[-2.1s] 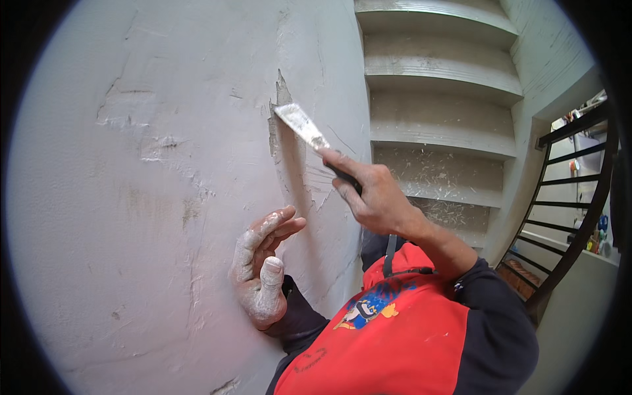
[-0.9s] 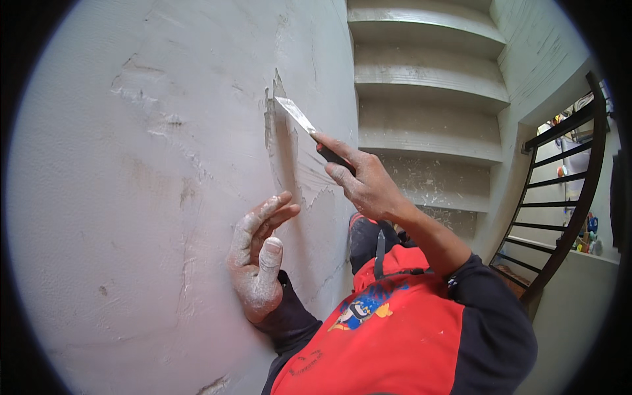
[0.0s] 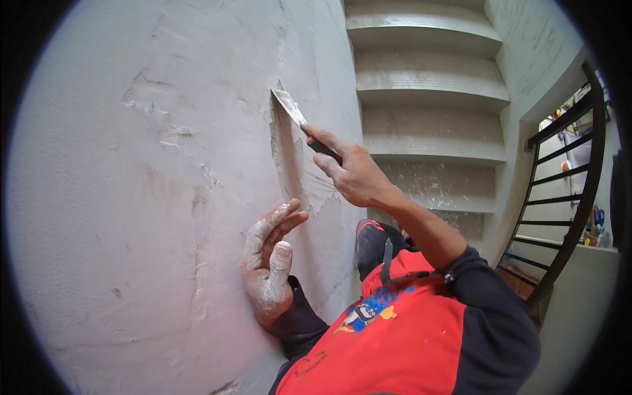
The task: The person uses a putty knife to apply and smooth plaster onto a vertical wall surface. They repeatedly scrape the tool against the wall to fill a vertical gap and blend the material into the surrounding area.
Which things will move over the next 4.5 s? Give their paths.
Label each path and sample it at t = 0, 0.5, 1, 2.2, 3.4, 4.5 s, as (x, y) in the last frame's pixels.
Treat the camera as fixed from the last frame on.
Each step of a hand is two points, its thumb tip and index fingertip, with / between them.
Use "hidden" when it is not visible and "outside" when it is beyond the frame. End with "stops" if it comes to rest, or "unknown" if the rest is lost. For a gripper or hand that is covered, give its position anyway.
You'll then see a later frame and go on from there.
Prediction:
putty knife with black handle: (304, 126) (327, 126) (328, 172) (325, 142) (327, 128) (331, 174)
left hand: (286, 243)/(282, 207) (290, 240)/(287, 201) (297, 245)/(295, 204) (305, 237)/(303, 198) (317, 236)/(317, 206) (312, 224)/(310, 195)
right hand: (322, 160)/(312, 130) (343, 150)/(331, 124) (341, 198)/(330, 170) (339, 167)/(328, 140) (341, 149)/(329, 130) (344, 204)/(336, 170)

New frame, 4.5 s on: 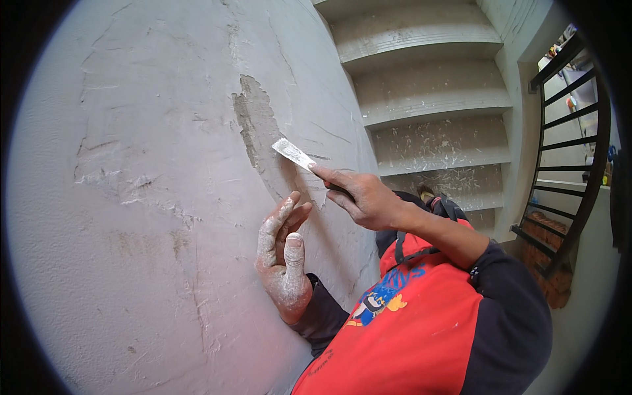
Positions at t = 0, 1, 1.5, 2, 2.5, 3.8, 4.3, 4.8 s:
putty knife with black handle: (312, 167) (321, 156) (314, 155) (307, 132) (307, 135) (301, 114) (293, 104) (287, 97)
left hand: (290, 233)/(285, 201) (298, 231)/(293, 198) (299, 236)/(293, 203) (303, 235)/(297, 205) (309, 234)/(301, 204) (316, 230)/(312, 203) (314, 229)/(311, 202) (310, 225)/(308, 201)
right hand: (332, 195)/(315, 163) (336, 179)/(323, 151) (329, 173)/(314, 146) (324, 148)/(314, 128) (322, 157)/(312, 134) (314, 134)/(305, 112) (307, 123)/(297, 101) (297, 116)/(291, 98)

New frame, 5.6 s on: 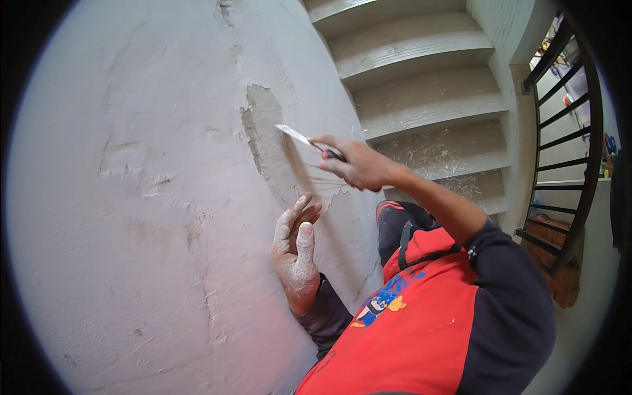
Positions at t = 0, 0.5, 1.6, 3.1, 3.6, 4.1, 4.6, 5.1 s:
putty knife with black handle: (313, 145) (310, 175) (315, 161) (315, 139) (318, 137) (303, 133) (284, 101) (272, 81)
left hand: (302, 223)/(301, 200) (304, 228)/(302, 204) (317, 233)/(311, 208) (313, 229)/(310, 206) (316, 228)/(310, 203) (316, 227)/(311, 202) (321, 229)/(314, 204) (319, 217)/(313, 193)
right hand: (321, 162)/(310, 140) (320, 193)/(311, 168) (329, 177)/(317, 157) (325, 153)/(318, 136) (330, 154)/(320, 137) (312, 141)/(302, 121) (295, 117)/(286, 98) (278, 95)/(276, 80)

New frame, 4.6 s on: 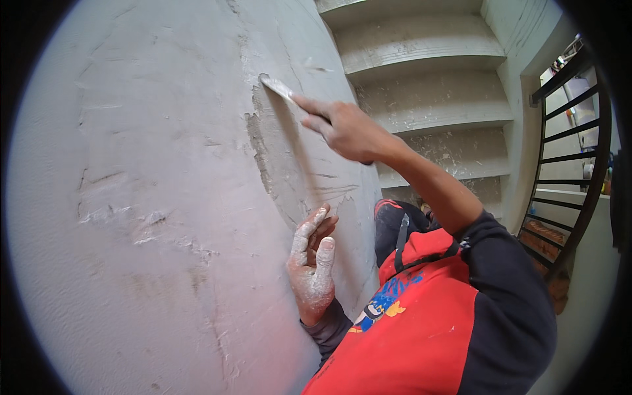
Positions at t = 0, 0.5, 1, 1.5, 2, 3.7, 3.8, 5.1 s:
putty knife with black handle: (295, 100) (284, 77) (293, 107) (306, 140) (303, 144) (288, 121) (291, 132) (300, 98)
left hand: (330, 239)/(323, 213) (329, 228)/(323, 202) (327, 239)/(323, 214) (331, 233)/(327, 209) (333, 237)/(330, 214) (332, 234)/(327, 208) (332, 234)/(327, 208) (339, 221)/(329, 198)
right hand: (307, 118)/(297, 96) (290, 93)/(287, 75) (297, 116)/(288, 87) (316, 163)/(306, 135) (311, 160)/(297, 131) (308, 151)/(293, 121) (310, 157)/(296, 125) (307, 117)/(311, 108)

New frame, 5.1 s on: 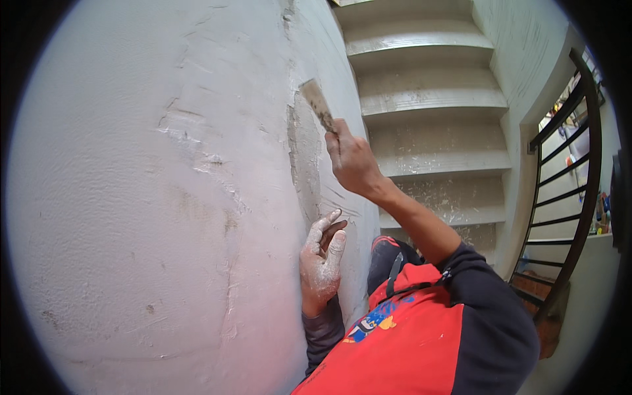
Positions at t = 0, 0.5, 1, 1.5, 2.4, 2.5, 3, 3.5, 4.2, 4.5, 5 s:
putty knife with black handle: (327, 119) (325, 136) (314, 131) (309, 129) (309, 125) (311, 125) (324, 123) (423, 220) (334, 169) stops
right hand: (330, 136)/(334, 130) (333, 161)/(326, 130) (324, 160)/(310, 116) (321, 155)/(308, 111) (322, 153)/(309, 114) (323, 149)/(309, 111) (333, 145)/(330, 115) (419, 232)/(423, 214) (343, 191)/(337, 159) stops

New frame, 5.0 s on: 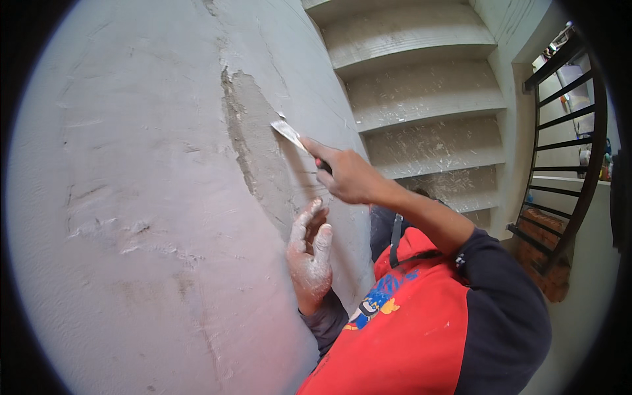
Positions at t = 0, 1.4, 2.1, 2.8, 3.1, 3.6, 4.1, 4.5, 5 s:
putty knife with black handle: (304, 147) (298, 124) (319, 134) (303, 130) (299, 127) (297, 114) (300, 104) (298, 117) (289, 71)
left hand: (329, 227)/(320, 203) (321, 227)/(316, 206) (336, 227)/(327, 205) (362, 219)/(359, 202) (368, 215)/(364, 196) (366, 214)/(361, 194) (369, 210)/(362, 188) (373, 214)/(367, 192) (366, 204)/(360, 181)
right hand: (322, 167)/(306, 130) (319, 148)/(300, 118) (320, 157)/(311, 121) (316, 148)/(300, 117) (318, 146)/(298, 112) (317, 138)/(296, 104) (317, 127)/(299, 97) (321, 135)/(301, 104) (303, 96)/(287, 64)

